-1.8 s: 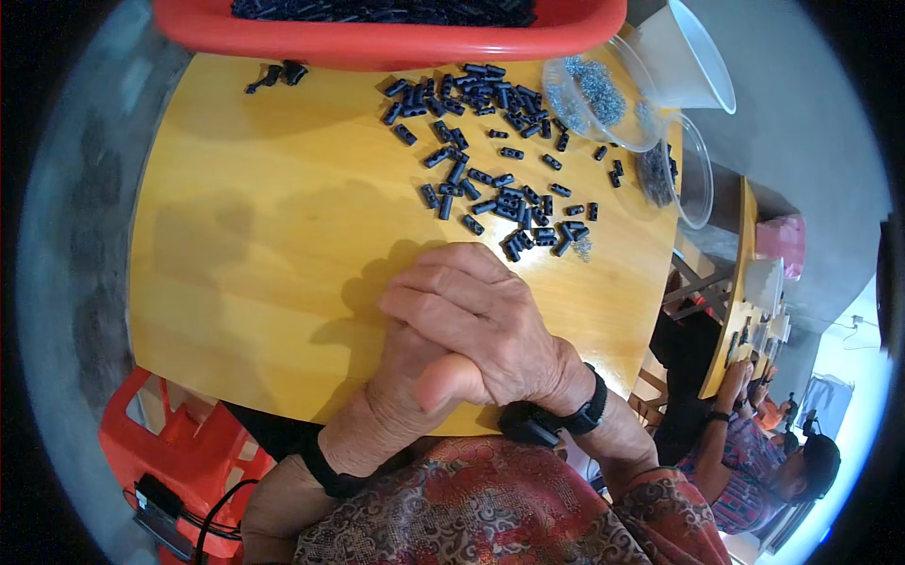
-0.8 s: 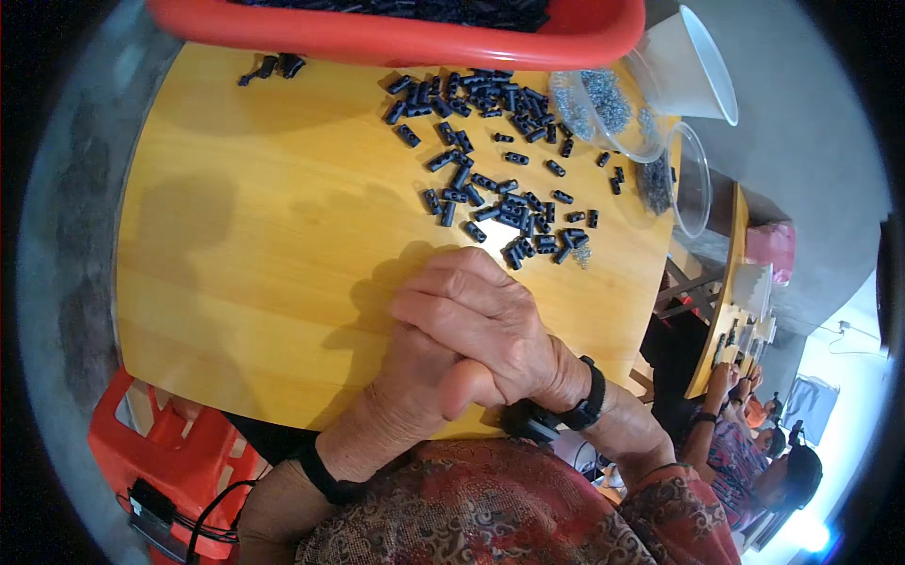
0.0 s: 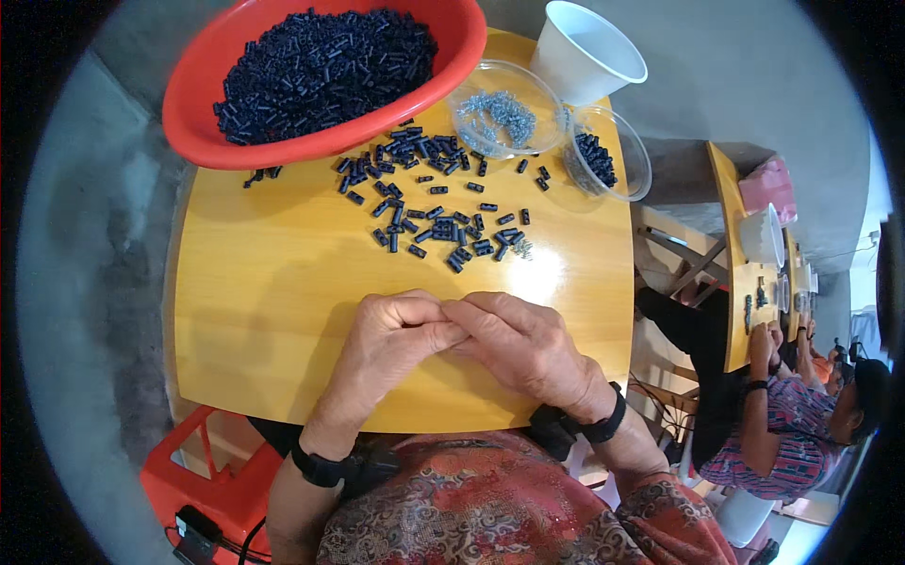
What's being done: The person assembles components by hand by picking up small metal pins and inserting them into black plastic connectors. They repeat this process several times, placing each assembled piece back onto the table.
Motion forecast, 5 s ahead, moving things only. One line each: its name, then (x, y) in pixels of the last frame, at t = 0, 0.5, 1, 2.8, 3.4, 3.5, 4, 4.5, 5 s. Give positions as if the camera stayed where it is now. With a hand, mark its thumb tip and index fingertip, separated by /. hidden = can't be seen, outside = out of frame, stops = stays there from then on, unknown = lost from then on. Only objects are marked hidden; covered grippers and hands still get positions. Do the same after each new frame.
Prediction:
black plastic connector barrel: hidden hidden hidden (514, 229) (465, 285) (463, 284) (458, 297) (400, 260) (435, 281)
left hand: (462, 332)/(457, 329) (440, 204)/(444, 189) (436, 166)/(443, 159) (428, 297)/(432, 289) (448, 303)/(455, 278) (452, 304)/(458, 280) (459, 305)/(460, 288) (407, 268)/(409, 248) (431, 291)/(432, 269)
right hand: (463, 346)/(454, 310) (627, 179)/(629, 156) (566, 224)/(566, 211) (524, 240)/(530, 233) (476, 292)/(477, 282) (475, 290)/(476, 281) (470, 298)/(462, 259) (488, 274)/(481, 253) (571, 237)/(574, 229)

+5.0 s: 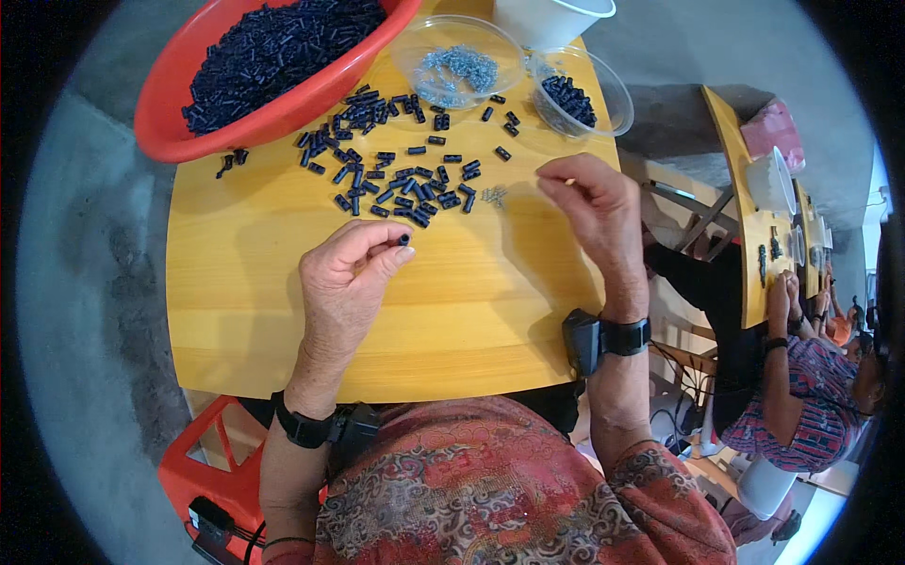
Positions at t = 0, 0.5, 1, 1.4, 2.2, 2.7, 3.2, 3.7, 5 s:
black plastic connector barrel: (403, 240) (419, 252) (420, 253) (421, 254) (434, 256) (436, 253) (433, 252) (425, 251) (425, 259)
left hand: (401, 251)/(398, 229) (413, 261)/(415, 243) (415, 263)/(418, 245) (416, 263)/(420, 245) (427, 266)/(428, 255) (433, 262)/(435, 256) (432, 258)/(435, 253) (424, 257)/(428, 251) (423, 265)/(422, 258)
right hand: (549, 181)/(551, 172) (518, 208)/(519, 201) (532, 212)/(529, 207) (516, 218)/(519, 211) (449, 231)/(446, 231) (440, 234)/(438, 234) (438, 243)/(439, 241) (437, 265)/(435, 252) (431, 254)/(427, 254)

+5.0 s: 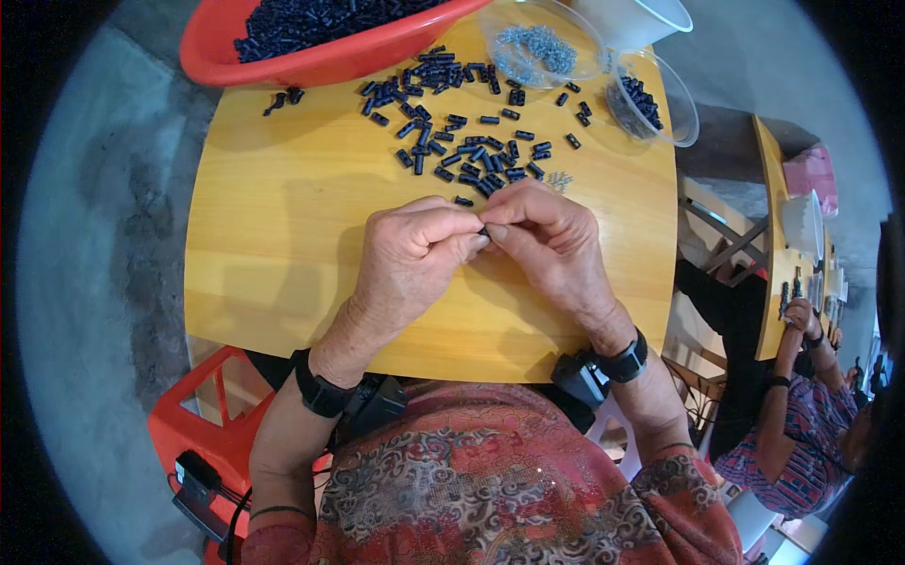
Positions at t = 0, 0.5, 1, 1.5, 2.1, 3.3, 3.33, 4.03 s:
black plastic connector barrel: (484, 232) (384, 148) (444, 178) (508, 219) (503, 216) stops
black plastic plunger insert: (462, 201) (462, 201) (490, 199) (522, 199) (510, 203) (496, 207) (496, 207) hidden
left hand: (480, 239)/(481, 230) (389, 161)/(387, 146) (442, 192)/(443, 177) (503, 228)/(505, 216) (500, 223)/(499, 213) (490, 221)/(493, 212) stops
right hand: (492, 228)/(488, 227) (482, 209)/(482, 192) (480, 206)/(481, 195) (530, 188)/(509, 183) (517, 196)/(503, 182) (504, 217)/(488, 194) (505, 217)/(487, 192) (511, 218)/(493, 200)

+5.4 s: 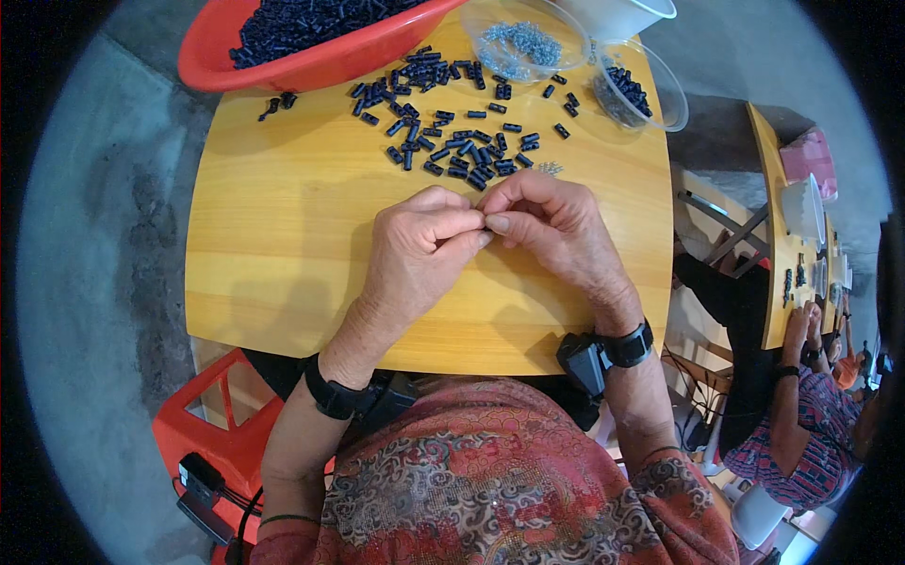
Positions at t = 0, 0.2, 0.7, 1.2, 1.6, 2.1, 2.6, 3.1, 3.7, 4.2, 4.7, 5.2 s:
black plastic connector barrel: hidden hidden hidden (497, 240) (505, 243) hidden hidden hidden (497, 244) (493, 233) (485, 236) (487, 222)
left hand: (483, 237)/(484, 224) (474, 240)/(476, 232) (475, 242)/(474, 231) (485, 247)/(486, 240) (489, 253)/(492, 242) (500, 244)/(489, 218) (489, 255)/(489, 239) (502, 251)/(489, 222) (486, 248)/(484, 241) (490, 252)/(478, 243) (476, 239)/(479, 252) (476, 223)/(481, 235)
right hand: (491, 221)/(494, 219) (485, 231)/(492, 225) (484, 230)/(489, 223) (538, 127)/(486, 133) (461, 136)/(428, 153) (417, 175)/(415, 181) (417, 186)/(414, 190) (415, 192)/(414, 187) (492, 128)/(442, 153) (515, 250)/(507, 213) (479, 257)/(483, 219) (475, 241)/(479, 205)

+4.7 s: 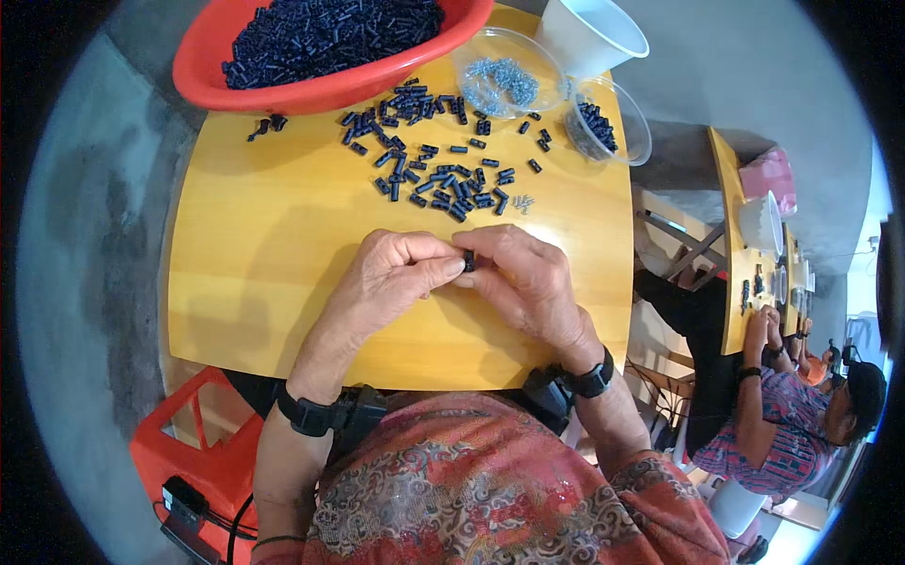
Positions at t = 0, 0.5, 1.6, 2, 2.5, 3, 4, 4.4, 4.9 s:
black plastic connector barrel: (468, 261) (470, 248) (662, 125) (640, 117) hidden hidden hidden hidden hidden
left hand: (460, 264)/(461, 276) (461, 250)/(463, 260) (403, 236)/(406, 209) (395, 233)/(398, 207) (395, 227)/(398, 200) (386, 217)/(381, 177) (361, 176)/(369, 148) (367, 165)/(379, 130) (336, 149)/(349, 122)
right hand: (462, 280)/(467, 247) (458, 266)/(462, 232) (659, 137)/(654, 109) (638, 127)/(642, 108) (645, 129)/(651, 112) (528, 190)/(521, 181) (547, 172)/(544, 167) (550, 164)/(541, 160) (548, 164)/(540, 160)

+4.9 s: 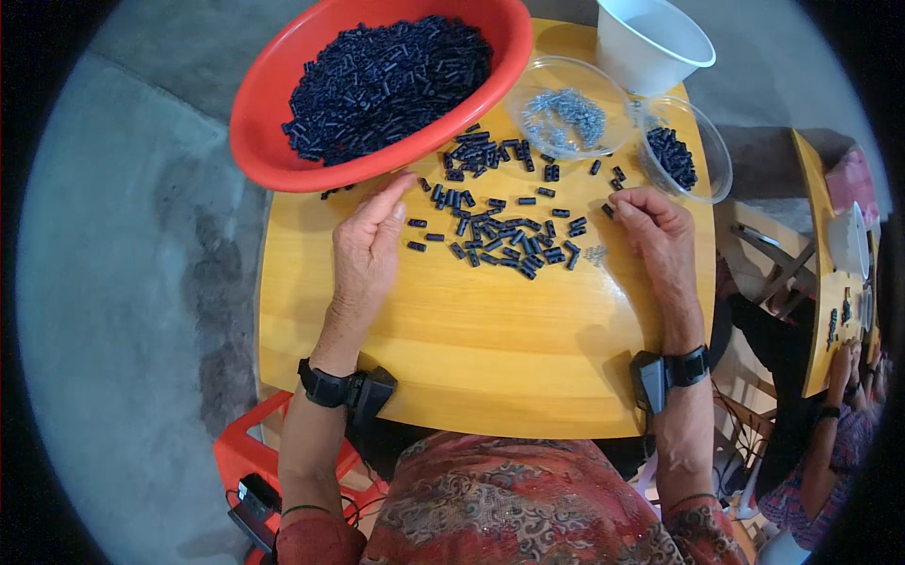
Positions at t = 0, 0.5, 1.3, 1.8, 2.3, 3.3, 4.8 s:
black plastic connector barrel: (434, 237) (434, 237) (430, 311) (488, 288) (488, 288) hidden (498, 267)
black plastic plunger insert: (416, 246) (416, 246) hidden hidden hidden hidden (531, 290)
left hand: (403, 209)/(412, 181) (406, 203)/(411, 184) (404, 316)/(424, 293) (396, 265)/(409, 247) (417, 248)/(429, 235) (504, 320)/(532, 312) (496, 274)/(503, 254)
right hand: (620, 206)/(612, 202) (619, 206)/(613, 199) (621, 203)/(614, 195) (619, 202)/(612, 197) (617, 200)/(609, 197) (613, 198)/(607, 198) (538, 303)/(544, 289)

